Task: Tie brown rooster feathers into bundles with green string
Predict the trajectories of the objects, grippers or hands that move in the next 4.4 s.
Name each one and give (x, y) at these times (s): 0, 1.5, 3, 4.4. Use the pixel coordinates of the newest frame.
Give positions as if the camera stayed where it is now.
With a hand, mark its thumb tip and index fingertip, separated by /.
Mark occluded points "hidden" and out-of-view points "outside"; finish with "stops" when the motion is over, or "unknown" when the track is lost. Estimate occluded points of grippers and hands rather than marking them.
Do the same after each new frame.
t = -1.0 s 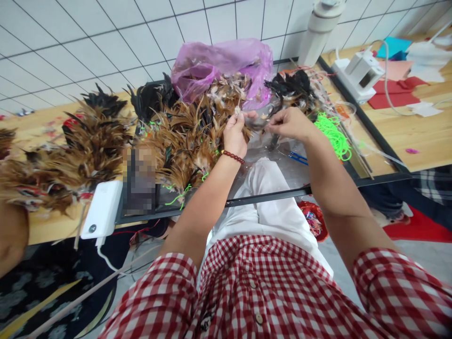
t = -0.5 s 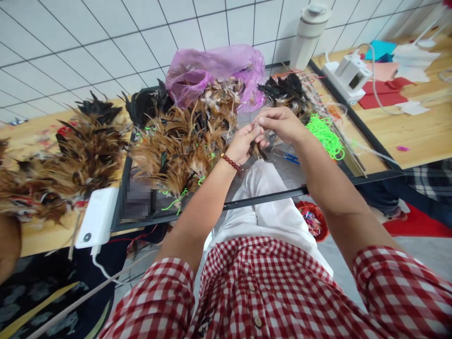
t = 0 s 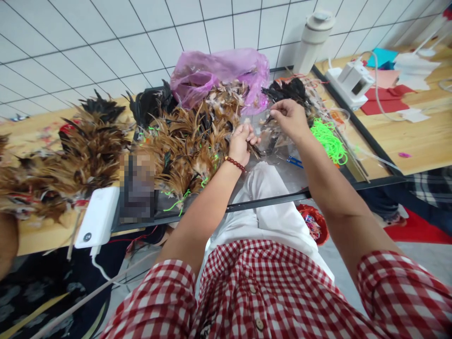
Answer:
left hand: (249, 118)/(251, 128) (256, 119)/(256, 129) (247, 116)/(250, 129) (268, 123)/(268, 135)
right hand: (266, 112)/(267, 115) (259, 119)/(263, 126) (260, 144)/(264, 143) (255, 121)/(265, 128)

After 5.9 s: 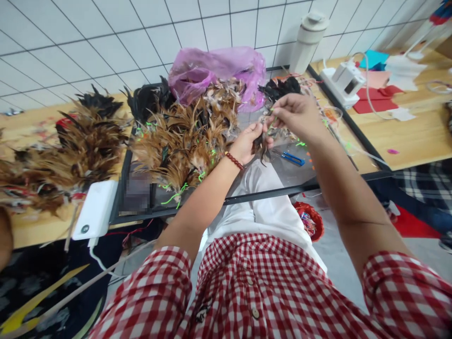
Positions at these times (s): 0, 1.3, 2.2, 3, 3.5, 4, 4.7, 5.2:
small bundle of dark brown feathers: (261, 145) (257, 134) (256, 136) (252, 138) (256, 137) (267, 141) (268, 141) (264, 144)
short piece of green string: hidden (254, 125) (254, 132) (247, 119) (255, 121) (258, 127) (263, 134) (262, 130)
left hand: (265, 118)/(262, 130) (253, 114)/(251, 129) (252, 135)/(254, 141) (255, 113)/(252, 127) (261, 117)/(257, 131) (268, 135)/(268, 142) (268, 140)/(260, 144) (266, 138)/(263, 144)
right hand: (263, 108)/(274, 110) (254, 129)/(261, 131) (255, 134)/(258, 137) (254, 130)/(253, 126) (262, 118)/(266, 124) (260, 130)/(266, 131) (260, 127)/(267, 128) (261, 120)/(266, 124)

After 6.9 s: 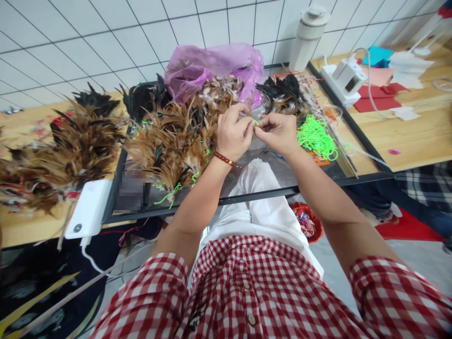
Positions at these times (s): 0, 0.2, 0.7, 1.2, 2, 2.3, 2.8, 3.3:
small bundle of dark brown feathers: (249, 108) (249, 111) (253, 108) (255, 110) (256, 111) (255, 112) (258, 130) (263, 134)
left hand: (258, 123)/(253, 125) (251, 117)/(252, 121) (256, 119)/(256, 120) (257, 121)/(258, 123) (257, 121)/(257, 123) (255, 121)/(257, 122) (250, 123)/(251, 115) unknown
right hand: (250, 127)/(257, 131) (247, 131)/(251, 133) (256, 116)/(255, 120) (256, 117)/(260, 124) (259, 121)/(261, 123) (257, 122)/(259, 123) (259, 115)/(262, 120) (267, 115)/(270, 119)

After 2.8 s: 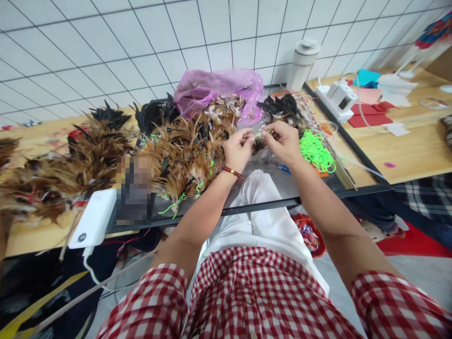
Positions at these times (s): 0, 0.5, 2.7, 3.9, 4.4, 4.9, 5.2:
small bunch of light brown feathers: hidden hidden hidden (254, 130) (258, 132) (248, 119) (256, 126)
right hand: (260, 131)/(262, 135) (267, 130)/(270, 133) (271, 126)/(272, 127) (253, 136)/(258, 137) (252, 124)/(263, 130) (260, 139)/(258, 140) (260, 132)/(259, 133)

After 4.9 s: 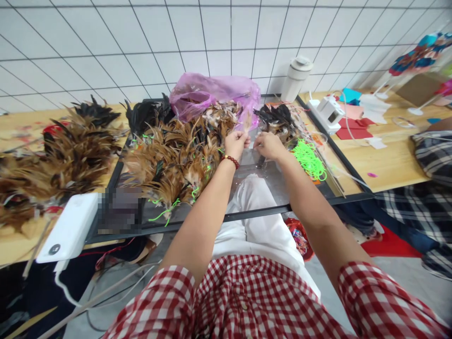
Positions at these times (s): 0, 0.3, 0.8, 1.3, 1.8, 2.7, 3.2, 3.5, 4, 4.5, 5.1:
small bunch of light brown feathers: (246, 126) (253, 133) (254, 139) (246, 128) (244, 128) (251, 128) (251, 128) (244, 127) (251, 129) (252, 129) (248, 127)
left hand: (248, 133)/(248, 136) (251, 140)/(252, 141) (251, 145)/(254, 148) (246, 135)/(246, 136) (250, 135)/(248, 137) (257, 137)/(252, 140) (258, 138)/(253, 141) (249, 135)/(247, 138) (258, 139)/(256, 141) (257, 139)/(255, 143) (256, 134)/(252, 139)
right hand: (257, 146)/(254, 147) (257, 139)/(255, 140) (259, 140)/(255, 141) (264, 146)/(259, 146) (267, 130)/(265, 130) (260, 129)/(264, 134) (257, 134)/(260, 131) (266, 127)/(271, 120) (253, 129)/(259, 121) (262, 123)/(266, 121) (258, 127)/(263, 122)

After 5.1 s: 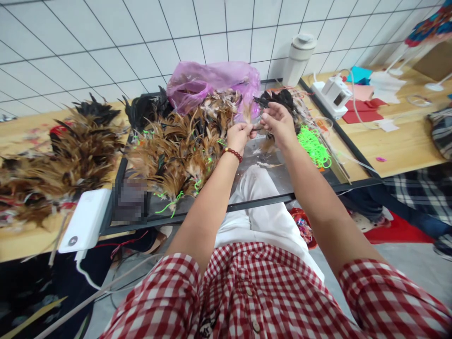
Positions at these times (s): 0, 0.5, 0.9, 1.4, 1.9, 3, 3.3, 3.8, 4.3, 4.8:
small bunch of light brown feathers: (247, 115) (241, 113) (252, 118) (242, 118) (235, 117) (233, 111) (241, 112) (249, 118) (264, 122) (229, 113)
left hand: (256, 122)/(251, 128) (249, 121)/(248, 125) (256, 127)/(256, 132) (252, 125)/(252, 127) (246, 124)/(247, 127) (242, 125)/(245, 128) (246, 127)/(248, 130) (252, 130)/(254, 135) (257, 134)/(256, 137) (240, 120)/(242, 124)
right hand: (257, 114)/(262, 109) (252, 126)/(256, 127) (258, 126)/(259, 127) (247, 134)/(253, 106) (253, 148)/(250, 140) (262, 163)/(264, 159) (264, 136)/(260, 139) (260, 130)/(254, 130) (262, 131)/(256, 129) (267, 121)/(264, 120)

